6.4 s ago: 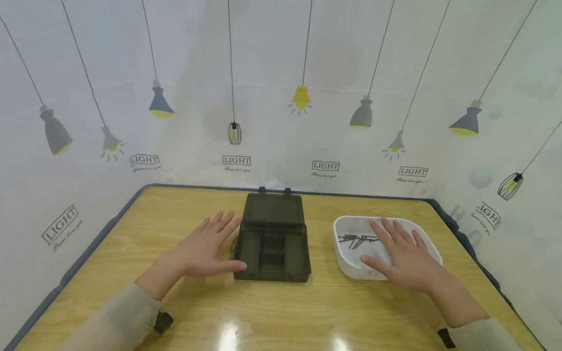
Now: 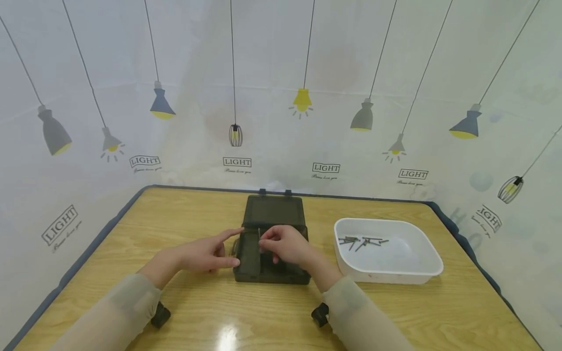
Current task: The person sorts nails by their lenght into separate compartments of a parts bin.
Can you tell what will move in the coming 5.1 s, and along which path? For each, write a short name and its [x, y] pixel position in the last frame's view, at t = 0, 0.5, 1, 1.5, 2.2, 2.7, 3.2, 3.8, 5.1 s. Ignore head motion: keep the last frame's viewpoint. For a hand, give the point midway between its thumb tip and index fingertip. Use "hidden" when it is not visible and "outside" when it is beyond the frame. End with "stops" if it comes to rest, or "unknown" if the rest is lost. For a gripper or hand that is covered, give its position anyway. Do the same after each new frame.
gray metal nail: [259, 236] [243, 261] stops
gray metal nail: hidden hidden hidden hidden hidden hidden hidden [362, 241] [323, 219]
right hand: [261, 240] [260, 241] [266, 238] [333, 225] [358, 242] [359, 244] [358, 244] [360, 243] [322, 225]

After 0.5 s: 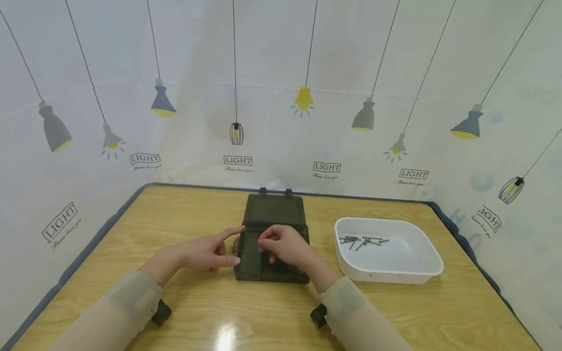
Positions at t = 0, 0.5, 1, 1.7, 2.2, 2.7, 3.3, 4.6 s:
gray metal nail: hidden hidden hidden hidden hidden hidden [363, 240] [324, 218]
right hand: [261, 239] [267, 237] [334, 225] [358, 242] [359, 243] [358, 243] [361, 242] [323, 224]

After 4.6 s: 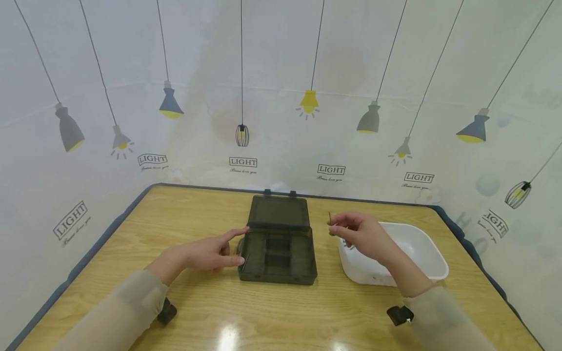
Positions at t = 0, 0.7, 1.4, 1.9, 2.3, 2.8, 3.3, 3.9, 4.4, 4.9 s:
gray metal nail: [330, 219] [282, 230] [266, 237] [263, 262] stops
right hand: [328, 226] [280, 238] [265, 242] [265, 242] [286, 237] [345, 226] [362, 236] [356, 244] stops

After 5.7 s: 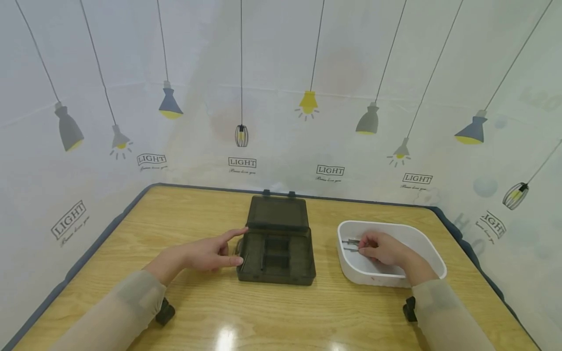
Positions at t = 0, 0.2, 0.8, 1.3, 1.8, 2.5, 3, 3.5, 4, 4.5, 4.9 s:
gray metal nail: [360, 247] [359, 246] [355, 237] [336, 233] [295, 248] [264, 248] [248, 262] stops
right hand: [356, 247] [356, 246] [356, 235] [331, 233] [294, 248] [267, 251] [264, 253] [290, 245] [348, 239] [362, 245] [361, 247]

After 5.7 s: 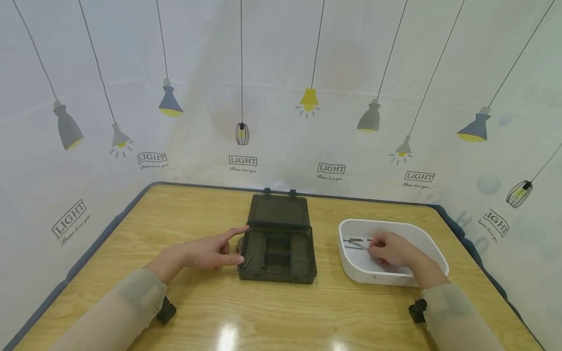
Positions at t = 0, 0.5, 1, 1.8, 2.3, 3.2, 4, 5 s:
gray metal nail: [363, 247] [366, 245] [367, 239] [330, 224] [296, 227] [266, 241] [250, 262] [250, 262]
right hand: [367, 249] [368, 249] [364, 239] [328, 227] [296, 227] [266, 239] [284, 234] [354, 245]

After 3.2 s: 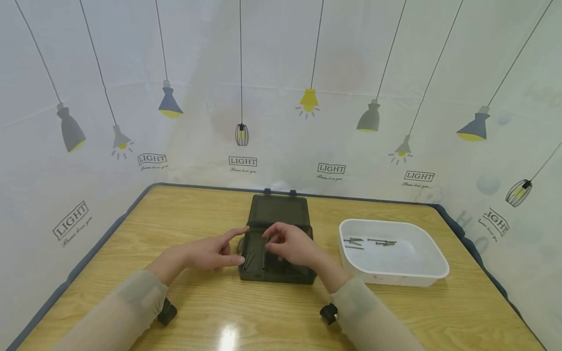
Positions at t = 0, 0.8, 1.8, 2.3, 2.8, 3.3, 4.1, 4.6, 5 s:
gray metal nail: [266, 242] [251, 262] stops
gray metal nail: [355, 248] [355, 248] [355, 248] [355, 250] [355, 256] [354, 254] [355, 242] [354, 224] [334, 221]
right hand: [266, 239] [284, 234] [354, 245] [353, 249] [354, 251] [355, 251] [356, 241] [350, 226] [332, 225]

